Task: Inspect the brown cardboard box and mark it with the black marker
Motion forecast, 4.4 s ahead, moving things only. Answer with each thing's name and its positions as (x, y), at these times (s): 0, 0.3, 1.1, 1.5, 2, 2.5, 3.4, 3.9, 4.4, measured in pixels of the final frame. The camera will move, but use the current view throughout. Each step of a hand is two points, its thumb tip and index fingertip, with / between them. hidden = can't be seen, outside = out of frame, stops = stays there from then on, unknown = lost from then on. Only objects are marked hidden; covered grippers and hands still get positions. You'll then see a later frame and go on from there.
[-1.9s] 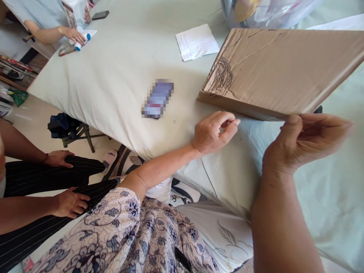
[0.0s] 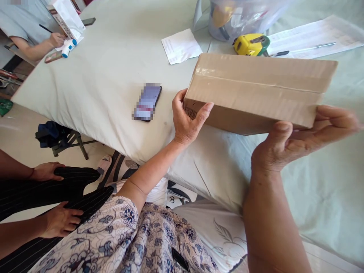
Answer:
brown cardboard box: (256, 91) (263, 93) (262, 89) (262, 87) (260, 89) (259, 87) (268, 80) (270, 83) (247, 80)
left hand: (210, 102)/(188, 87) (231, 112)/(190, 91) (234, 112)/(188, 87) (227, 109)/(189, 88) (225, 110)/(193, 87) (212, 108)/(204, 78) (223, 106)/(198, 94) (236, 118)/(198, 92) (199, 108)/(190, 100)
right hand: (279, 132)/(309, 113) (258, 137)/(310, 124) (243, 137)/(312, 111) (262, 142)/(327, 107) (316, 134)/(342, 103) (336, 125)/(326, 97) unknown

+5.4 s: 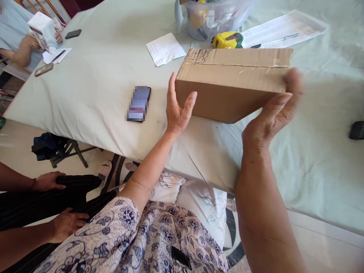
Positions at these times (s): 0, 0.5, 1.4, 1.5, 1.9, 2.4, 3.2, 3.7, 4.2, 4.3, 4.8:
brown cardboard box: (232, 82) (233, 79) (241, 82) (243, 83) (242, 80) (238, 83) (229, 89) (231, 90) (226, 89) (225, 89) (217, 80)
left hand: (193, 92)/(174, 73) (195, 92)/(174, 77) (212, 108)/(175, 89) (219, 110)/(176, 90) (207, 99)/(178, 84) (173, 97)/(168, 89) (188, 96)/(176, 93) (207, 99)/(179, 102) (197, 92)/(176, 89) (196, 92)/(172, 84) (209, 103)/(208, 85)
right hand: (247, 93)/(220, 95) (280, 97)/(277, 74) (231, 115)/(271, 101) (234, 112)/(267, 98) (264, 106)/(274, 85) (274, 111)/(319, 74) (293, 99)/(266, 98) (224, 112)/(258, 105) (254, 105)/(246, 110) (249, 107)/(243, 110) (215, 120)/(213, 107)

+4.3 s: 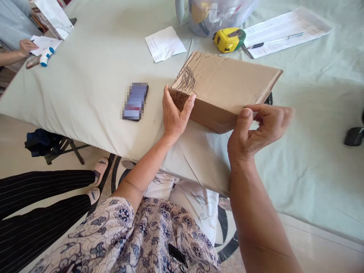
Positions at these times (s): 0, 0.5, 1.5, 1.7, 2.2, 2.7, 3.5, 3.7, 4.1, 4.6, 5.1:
brown cardboard box: (224, 89) (216, 80) (223, 78) (226, 77) (227, 71) (235, 65) (220, 62) (221, 61) (223, 61) (237, 68) (245, 60)
left hand: (194, 92)/(169, 83) (206, 104)/(207, 84) (198, 101)/(206, 91) (191, 98)/(201, 88) (172, 91)/(183, 81) (173, 95)/(183, 85) unknown
right hand: (248, 110)/(241, 113) (212, 122)/(210, 109) (260, 106)/(255, 98) (260, 104)/(251, 97) (263, 110)/(261, 90) (204, 119)/(258, 83) (204, 114)/(210, 98) (204, 117)/(208, 101) (202, 116)/(210, 101) (220, 110)/(233, 97) (289, 100)/(279, 94)

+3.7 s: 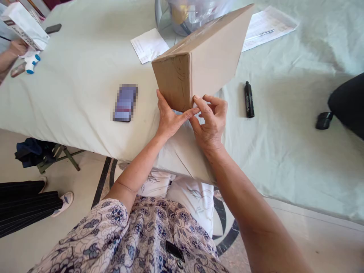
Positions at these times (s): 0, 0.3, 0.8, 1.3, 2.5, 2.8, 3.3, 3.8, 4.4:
brown cardboard box: (199, 61) (200, 61) (214, 66) (220, 59) (206, 84) (207, 91) (211, 87) (207, 86) (205, 87)
left hand: (202, 106)/(157, 86) (200, 106)/(158, 85) (181, 99)/(171, 86) (164, 92)/(172, 93) (152, 95)/(152, 90) (145, 92)/(152, 99) (152, 93)/(158, 96) (163, 93)/(157, 90) (162, 104)/(150, 87)
right hand: (191, 113)/(192, 98) (188, 113)/(193, 98) (203, 106)/(214, 93) (261, 92)/(253, 87) unknown

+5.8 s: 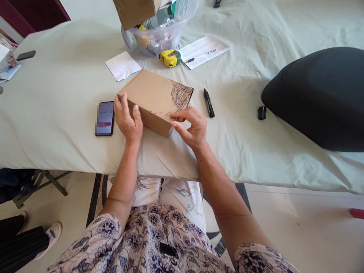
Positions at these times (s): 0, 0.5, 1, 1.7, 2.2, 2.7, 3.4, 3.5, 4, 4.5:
brown cardboard box: (156, 100) (169, 99) (165, 99) (160, 99) (156, 99) (160, 100) stops
black marker: (209, 103) (209, 103) (209, 103) (209, 103) (209, 103) (202, 102) (195, 123) (189, 125) (189, 127) (188, 124)
left hand: (138, 107)/(127, 95) (167, 125)/(156, 105) (157, 117)/(149, 102) (157, 114)/(151, 104) (153, 111)/(150, 104) (151, 113)/(149, 104) (150, 110)/(148, 102) (150, 109)/(149, 102) stops
right hand: (170, 123)/(169, 118) (191, 101)/(202, 88) (173, 114)/(179, 99) (174, 111)/(178, 102) (178, 108)/(177, 101) (206, 112)/(203, 103) (194, 126)/(191, 110) (183, 128)/(179, 115) (174, 120)/(173, 123) (182, 121)/(178, 115)

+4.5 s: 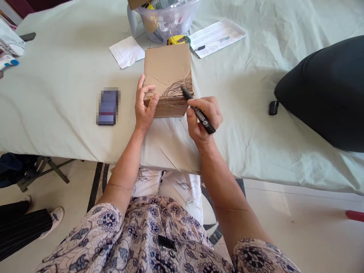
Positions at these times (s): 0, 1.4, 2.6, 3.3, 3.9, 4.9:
black marker: (198, 111) (210, 97) (209, 101) stops
smartphone with lit screen: (108, 107) (117, 106) hidden (135, 104) (156, 94) (152, 93)
left hand: (156, 95)/(155, 90) (107, 105)/(110, 111) unknown
right hand: (190, 110)/(185, 104) (198, 99)/(210, 90) (209, 96)/(216, 84) (220, 86)/(215, 94) (186, 139)/(175, 127) (178, 140)/(171, 128)

